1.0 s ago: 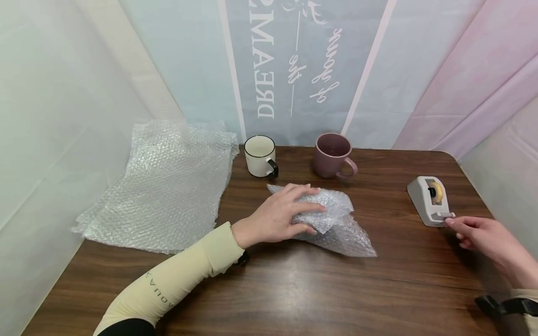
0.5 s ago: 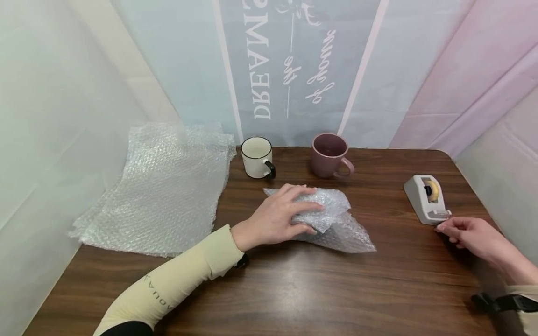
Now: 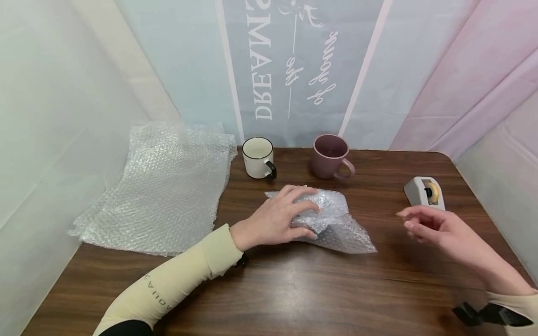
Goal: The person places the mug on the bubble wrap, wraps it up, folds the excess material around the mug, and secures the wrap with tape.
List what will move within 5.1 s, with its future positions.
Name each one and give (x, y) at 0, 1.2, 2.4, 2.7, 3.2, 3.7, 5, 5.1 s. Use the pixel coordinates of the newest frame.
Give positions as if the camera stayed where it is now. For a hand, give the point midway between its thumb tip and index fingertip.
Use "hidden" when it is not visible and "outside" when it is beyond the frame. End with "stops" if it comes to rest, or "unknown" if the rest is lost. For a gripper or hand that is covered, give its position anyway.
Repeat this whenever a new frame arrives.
bubble-wrapped mug bundle: (324, 217) (321, 215) (322, 216) (320, 215) (316, 215) (314, 214) (366, 219) (376, 219)
piece of clear tape: (401, 216) (324, 213) hidden hidden hidden hidden hidden hidden
left hand: (322, 226) (323, 225) (322, 225) (322, 225) (323, 224) (321, 210) (308, 206) (306, 208)
right hand: (410, 223) (328, 214) (335, 223) (326, 227) (327, 225) (325, 226) (383, 232) (393, 232)

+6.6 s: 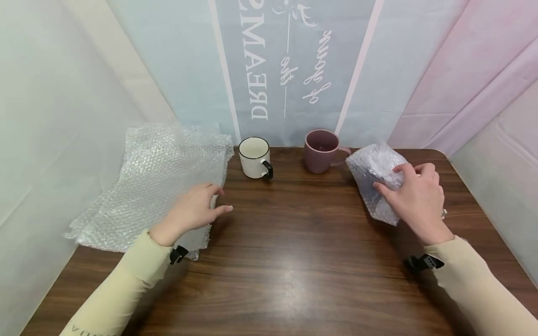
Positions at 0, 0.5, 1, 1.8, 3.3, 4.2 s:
bubble-wrapped mug bundle: (378, 177) (377, 172) (380, 172) (385, 159) stops
bubble wrap sheet: (157, 191) (158, 191) (157, 187) (172, 163) (285, 193) (295, 229)
left hand: (230, 203) (212, 199) (203, 198) (204, 194) (270, 258) (258, 237)
right hand: (394, 180) (391, 173) (407, 169) (423, 176) (381, 209) (385, 274)

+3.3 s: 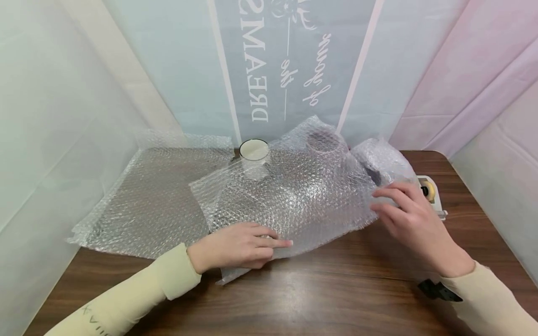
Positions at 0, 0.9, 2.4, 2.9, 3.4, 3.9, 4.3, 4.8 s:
bubble wrap sheet: (286, 194) (296, 230) (304, 238) stops
purple mug: (323, 149) (323, 149) (323, 149) (319, 152) (318, 150) (316, 142) (311, 168) (297, 200)
left hand: (271, 260) (259, 239) stops
right hand: (381, 210) (386, 274) (347, 157) (322, 143) (323, 137) (319, 129) (314, 157) (298, 194)

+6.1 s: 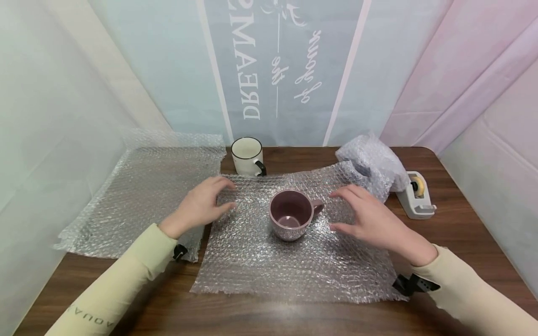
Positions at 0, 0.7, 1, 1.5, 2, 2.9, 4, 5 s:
left hand: (238, 199) (224, 185) (228, 191) (246, 201) (263, 195) (279, 217) (287, 210) (287, 212)
right hand: (335, 214) (334, 258) (331, 256) (332, 255) (331, 254) (331, 255) (330, 255) (383, 267)

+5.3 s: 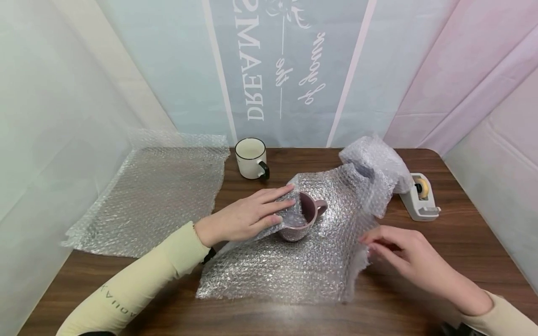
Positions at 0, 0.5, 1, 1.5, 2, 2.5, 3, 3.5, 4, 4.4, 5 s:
bubble wrap sheet: (297, 244) (288, 235) (285, 234) (285, 234) (283, 235) (283, 234) (283, 235) (283, 234) (282, 234) (282, 233) (285, 228)
left hand: (292, 212) (293, 205) (293, 202) (276, 189) (279, 190) (283, 191) (282, 195) (256, 223) (241, 253) (235, 261) (244, 224)
right hand: (371, 247) (334, 220) (323, 215) (318, 220) (301, 226) (293, 224) (292, 230) unknown

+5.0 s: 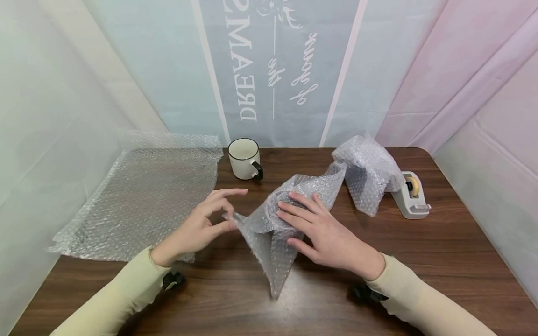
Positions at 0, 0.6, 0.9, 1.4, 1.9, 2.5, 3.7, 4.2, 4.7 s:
bubble wrap sheet: (279, 229) (282, 217) (284, 216) (288, 215) (289, 214) (290, 215) (300, 213) stops
left hand: (238, 226) (259, 194) (266, 190) (273, 189) (277, 209) (287, 212) stops
right hand: (286, 229) (285, 232) (285, 227) (300, 209) (304, 208) (315, 203) (363, 211) (344, 200) (345, 200)

